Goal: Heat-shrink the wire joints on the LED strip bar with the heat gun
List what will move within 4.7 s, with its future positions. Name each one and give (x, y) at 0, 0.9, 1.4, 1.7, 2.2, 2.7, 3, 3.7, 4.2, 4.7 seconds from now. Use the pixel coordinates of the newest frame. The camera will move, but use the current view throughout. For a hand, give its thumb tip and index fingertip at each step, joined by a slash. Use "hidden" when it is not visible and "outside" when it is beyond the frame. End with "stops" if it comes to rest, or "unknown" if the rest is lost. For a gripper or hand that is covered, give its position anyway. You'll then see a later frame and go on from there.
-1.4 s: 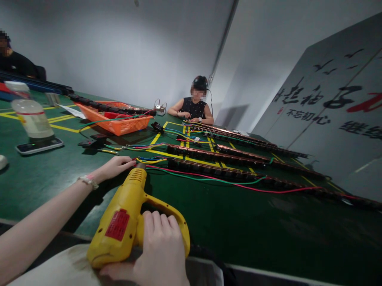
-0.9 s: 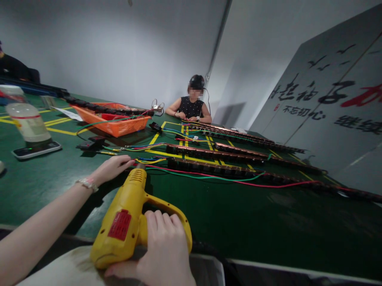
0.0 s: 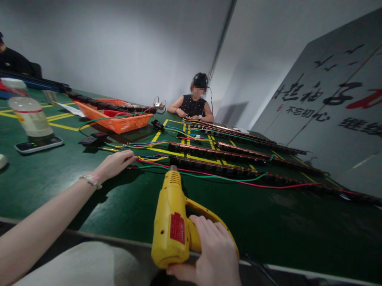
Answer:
yellow heat gun: (178, 222) (186, 223) (181, 230) (181, 230) (146, 227) (138, 221) (157, 220) (191, 222) (164, 226) (138, 223)
left hand: (138, 158)/(129, 163) (141, 166)/(139, 167) (136, 155)/(136, 156) (137, 159)/(136, 161) (139, 162)/(134, 168) (139, 162)/(137, 167) (139, 163)/(135, 170) (139, 163)/(133, 171) (140, 162)/(134, 171) (139, 161)/(136, 168)
right hand: (163, 272)/(189, 220) (179, 266)/(199, 220) (184, 265)/(194, 227) (192, 252)/(192, 226) outside/(159, 221) (114, 285)/(151, 222) (141, 275)/(167, 216) (184, 264)/(201, 221) outside/(175, 221) (124, 262)/(150, 225)

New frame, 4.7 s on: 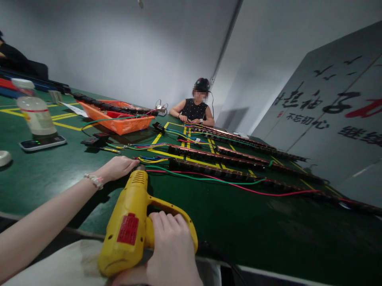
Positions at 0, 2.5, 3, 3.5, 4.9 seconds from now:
yellow heat gun: (135, 223) (184, 224) (184, 224) (184, 224) (139, 221)

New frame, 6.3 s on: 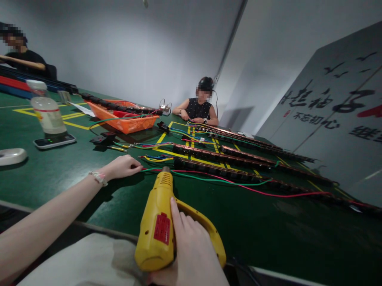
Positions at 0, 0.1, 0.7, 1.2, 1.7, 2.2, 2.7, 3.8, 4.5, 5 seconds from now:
yellow heat gun: (165, 223) (160, 222) (158, 221) (165, 207) (160, 207) (138, 207) (138, 203) (162, 203) (122, 203) (126, 204)
left hand: (143, 168)/(133, 174) (143, 168)/(134, 173) (148, 162)/(149, 162) (146, 163)/(147, 164) (146, 159)/(141, 168) (146, 148)/(144, 162) (145, 148)/(144, 161) (145, 152)/(135, 163) (144, 150)/(135, 161) (144, 149)/(135, 159)
right hand: (152, 285)/(173, 200) outside/(170, 198) (136, 276)/(166, 198) (139, 242)/(174, 188) (134, 247)/(169, 189) (107, 259)/(144, 187) (140, 236)/(157, 196) (168, 228)/(185, 212) (131, 227)/(151, 206) (134, 228)/(154, 208)

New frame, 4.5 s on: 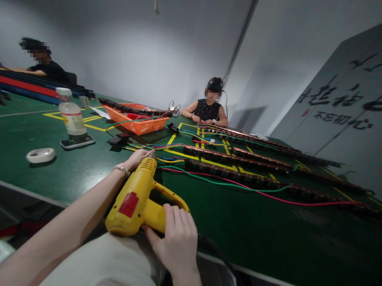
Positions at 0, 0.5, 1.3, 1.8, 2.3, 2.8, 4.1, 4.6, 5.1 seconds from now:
yellow heat gun: (139, 202) (142, 203) (180, 203) (176, 206) (146, 201) (136, 200) (178, 203) (158, 202) (137, 198)
right hand: (147, 226)/(164, 206) (150, 227)/(168, 209) (186, 227)/(203, 215) (182, 231)/(199, 215) (153, 225)/(172, 209) (142, 225)/(163, 207) (185, 229)/(201, 215) (163, 228)/(181, 212) (143, 222)/(162, 206)

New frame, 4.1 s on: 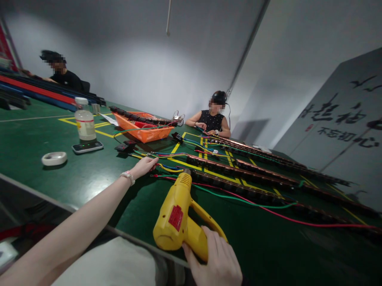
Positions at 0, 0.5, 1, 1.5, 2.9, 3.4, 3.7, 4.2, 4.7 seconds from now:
yellow heat gun: (181, 214) (161, 212) (141, 206) (147, 210) (160, 212) (141, 207) (148, 211) (178, 213) (182, 214)
right hand: (187, 242)/(204, 228) (166, 240)/(183, 224) (147, 232)/(165, 216) (152, 237)/(172, 219) (165, 239)/(183, 223) (144, 237)/(163, 217) (156, 242)/(172, 221) (184, 240)/(201, 228) (189, 241)/(206, 228)

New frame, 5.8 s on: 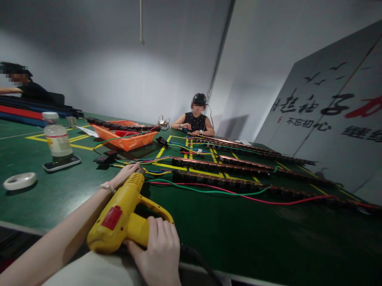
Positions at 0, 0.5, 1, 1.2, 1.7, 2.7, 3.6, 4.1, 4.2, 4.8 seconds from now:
yellow heat gun: (123, 214) (126, 215) (152, 216) (160, 212) (168, 212) (159, 215) (132, 215) (156, 213) (161, 211) (164, 210)
left hand: (143, 163)/(140, 172) (143, 165)/(138, 173) (142, 166)/(138, 174) (141, 167)/(137, 175) (144, 169)/(140, 179) (148, 174)/(148, 174) (145, 167)/(146, 171) stops
right hand: (127, 243)/(148, 221) (134, 241)/(153, 220) (158, 241)/(176, 223) (167, 236)/(183, 222) (174, 235)/(190, 222) (165, 239)/(183, 224) (138, 236)/(157, 219) (163, 237)/(179, 222) (166, 235)/(183, 222) (171, 235)/(183, 231)

